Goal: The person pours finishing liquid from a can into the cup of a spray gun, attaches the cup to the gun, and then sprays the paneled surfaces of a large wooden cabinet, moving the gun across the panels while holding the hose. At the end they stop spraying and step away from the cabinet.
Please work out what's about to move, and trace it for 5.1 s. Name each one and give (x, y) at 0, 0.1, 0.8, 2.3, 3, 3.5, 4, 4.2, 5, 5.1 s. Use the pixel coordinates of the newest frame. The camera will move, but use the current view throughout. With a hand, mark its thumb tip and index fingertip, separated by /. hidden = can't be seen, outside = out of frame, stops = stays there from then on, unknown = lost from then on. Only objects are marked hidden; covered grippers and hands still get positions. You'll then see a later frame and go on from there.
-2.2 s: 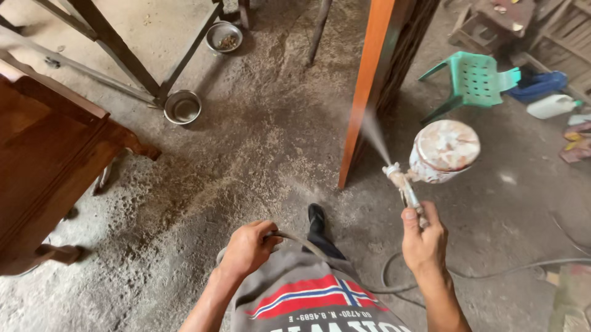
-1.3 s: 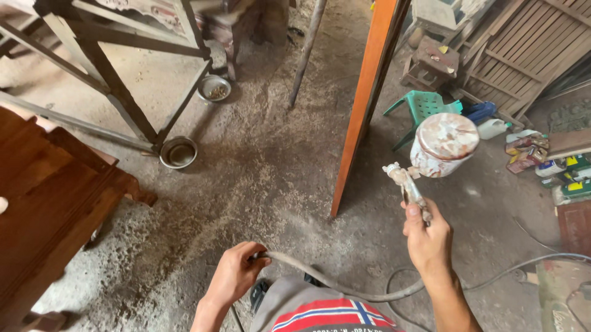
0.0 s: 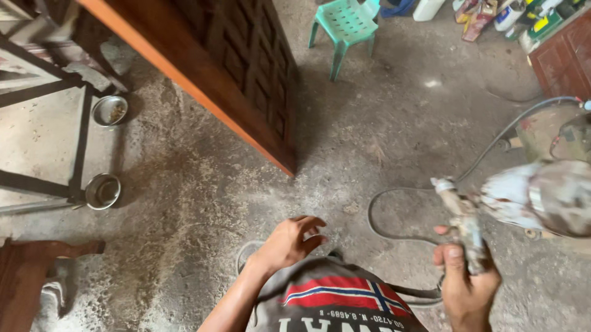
spray gun with white cup: (480, 205) (527, 203) outside outside outside outside outside outside outside outside
round stained cup lid: (565, 197) outside hidden outside outside outside stops
gold rectangular Davies can: (478, 20) (478, 20) (478, 20) (478, 20) (478, 20) (478, 20) (486, 22) (490, 23) outside outside
gray air hose: (379, 231) (395, 218) (462, 104) outside outside outside outside outside outside outside
left hand: (325, 238)/(324, 224) (357, 239)/(357, 223) (421, 115)/(421, 110) outside outside outside outside outside/(464, 1) outside outside
right hand: (455, 241)/(448, 228) (500, 243)/(493, 232) outside outside outside outside (480, 9)/outside (488, 10)/outside outside outside

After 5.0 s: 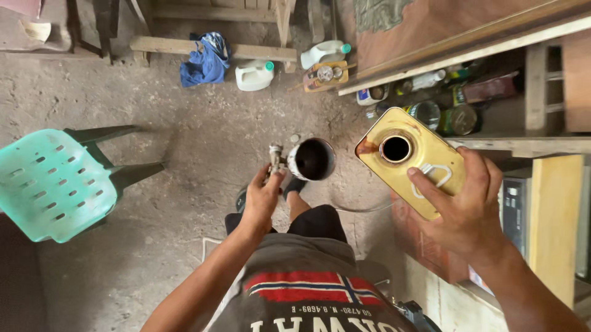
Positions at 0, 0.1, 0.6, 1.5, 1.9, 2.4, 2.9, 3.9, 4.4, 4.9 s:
spray gun with white cup: (292, 163) (299, 169) (328, 171) (341, 173) (345, 171) (344, 169) (340, 170) (331, 174) (327, 170) (323, 147)
gold rectangular Davies can: (413, 161) (419, 177) (465, 222) (485, 231) (493, 231) (485, 238) (464, 252) (428, 270) (381, 222) (404, 149)
gray air hose: (205, 243) (198, 251) (200, 269) (196, 271) (194, 268) (192, 269) (188, 268) (182, 269) (184, 258) (221, 224)
left hand: (280, 171)/(275, 163) (288, 177)/(280, 166) (316, 183)/(303, 168) (332, 182)/(310, 167) (336, 180)/(315, 165) (334, 180)/(315, 164) (330, 181)/(310, 165) (321, 185)/(303, 168) (317, 181)/(299, 168) (310, 157)/(301, 150)
right hand: (410, 203)/(412, 173) (419, 218)/(418, 187) (449, 251)/(432, 220) (446, 252)/(428, 214) (450, 251)/(432, 211) (449, 252)/(432, 209) (438, 255)/(420, 211) (421, 258)/(407, 215) (419, 251)/(411, 208) (404, 188)/(425, 157)

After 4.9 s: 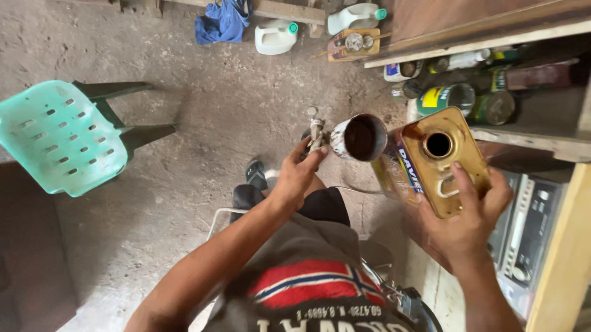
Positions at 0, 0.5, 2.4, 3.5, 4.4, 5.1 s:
spray gun with white cup: (337, 138) (311, 111) (298, 91) (200, 318) outside outside
round stained cup lid: (354, 41) (354, 41) hidden outside outside outside
gold rectangular Davies can: (434, 164) (392, 87) (378, 63) hidden hidden hidden
gray air hose: (220, 212) hidden (278, 126) outside outside outside
green plastic chair: (63, 136) (63, 136) (63, 136) (63, 136) (63, 136) (41, 128)
left hand: (322, 149)/(312, 138) (305, 119)/(300, 105) (294, 91)/(290, 85) (221, 294)/(206, 277) outside outside
right hand: (423, 197)/(455, 168) (382, 108)/(410, 95) unknown

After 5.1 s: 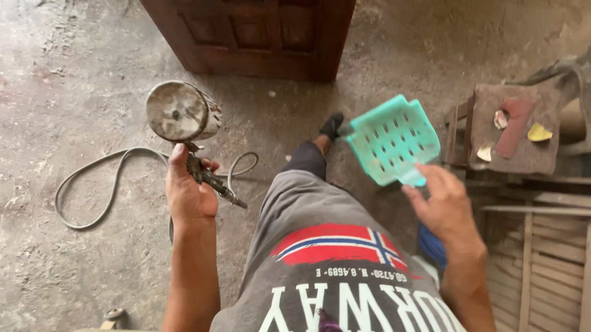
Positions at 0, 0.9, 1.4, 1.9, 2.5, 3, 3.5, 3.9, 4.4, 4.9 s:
spray gun with white cup: (192, 148) (240, 95) (200, 114) (90, 114) (26, 138) (26, 149) (121, 155) (135, 172) (128, 188) (145, 143)
round stained cup lid: (176, 112) (265, 58) (211, 59) (77, 41) outside outside (114, 112) (195, 121) (166, 152) (158, 104)
gray air hose: (129, 151) (104, 190) (48, 200) outside outside outside outside (37, 207) (29, 211) (17, 221)
green plastic chair: (395, 141) (401, 152) stops
left hand: (179, 149)/(187, 149) (233, 117)/(242, 115) (174, 192)/(182, 169) (148, 199)/(158, 183) (148, 191)/(159, 187) (166, 194)/(176, 188) (129, 211)/(137, 188) (108, 250)/(95, 232) (131, 254)/(125, 246) (195, 207)/(195, 193)
right hand: (404, 187)/(417, 163) (245, 173)/(244, 117) (213, 174)/(203, 140) (106, 167)/(104, 157) (50, 202)/(78, 174) (41, 219)/(82, 172) (128, 220)/(160, 189) (198, 208)/(197, 201) (184, 222)/(174, 215) (159, 196)/(168, 184)

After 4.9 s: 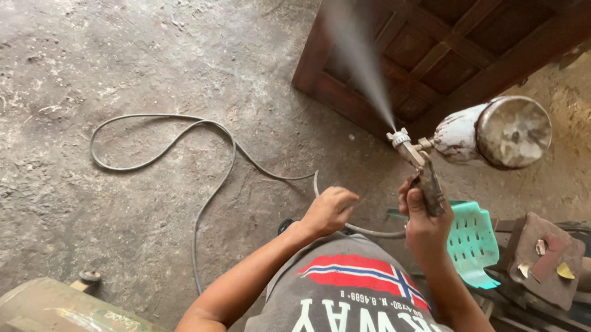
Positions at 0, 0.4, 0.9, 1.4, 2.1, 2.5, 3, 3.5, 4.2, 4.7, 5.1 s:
spray gun with white cup: (430, 146) (468, 132) (555, 112) (362, 119) (335, 130) (376, 155) (344, 134) (330, 123) (387, 156) (324, 118) (349, 130)
round stained cup lid: (515, 132) (571, 118) (429, 114) (379, 113) (343, 128) (390, 155) (356, 134) (341, 121) (405, 156) (332, 116) (364, 130)
gray air hose: (235, 148) (245, 133) (340, 149) (264, 131) (266, 138) (273, 143) (269, 138) (272, 139) (278, 140) (274, 135) (278, 138)
left hand: (351, 208)/(357, 196) (320, 220)/(325, 211) (325, 179)/(327, 176) (246, 149)/(235, 154) (257, 149)/(249, 151) (262, 155)/(255, 155) (260, 148)/(253, 149) (265, 148)/(258, 148) (273, 148)/(268, 146) (267, 146)/(262, 144) (275, 146)/(269, 145)
right hand: (413, 191)/(408, 183) (454, 174)/(445, 160) (583, 107)/(547, 99) (358, 125)/(355, 127) (329, 129)/(333, 134) (367, 151)/(368, 159) (338, 135)/(337, 142) (326, 127)/(326, 132) (376, 153)/(377, 160) (321, 122)/(322, 125) (343, 135)/(343, 140)

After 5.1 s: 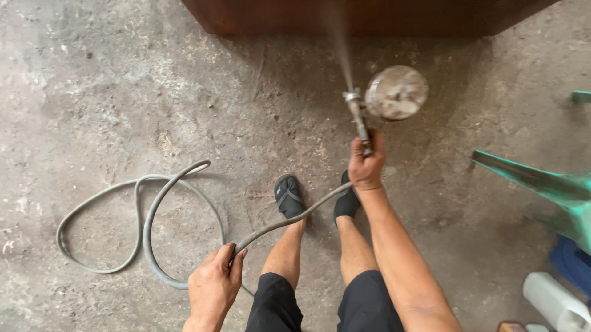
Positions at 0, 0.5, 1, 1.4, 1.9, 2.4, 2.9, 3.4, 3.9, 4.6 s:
spray gun with white cup: (364, 109) (516, 108) (323, 101) (348, 104) (516, 106) (333, 95) (405, 93) (525, 96) (316, 97) (542, 87)
round stained cup lid: (400, 92) outside (353, 78) (380, 84) outside (372, 70) (459, 80) outside (330, 90) outside
gray air hose: (238, 246) (244, 250) (229, 258) (246, 261) (250, 265) (238, 273) (260, 272) (264, 263) (246, 263) (269, 284)
left hand: (243, 252)/(235, 248) (249, 254)/(240, 251) (235, 260)/(225, 259) (250, 265)/(240, 265) (255, 268)/(245, 265) (245, 272)/(235, 275) (263, 275)/(253, 277) (266, 268)/(256, 268) (251, 262)/(241, 264) (273, 284)/(260, 283)
right hand: (357, 137)/(360, 130) (478, 125)/(477, 128) (323, 139)/(326, 131) (341, 141)/(347, 131) (472, 127)/(476, 122) (329, 138)/(331, 129) (386, 132)/(386, 124) (479, 119)/(493, 108) (306, 130)/(311, 101) (510, 130)/(504, 124)

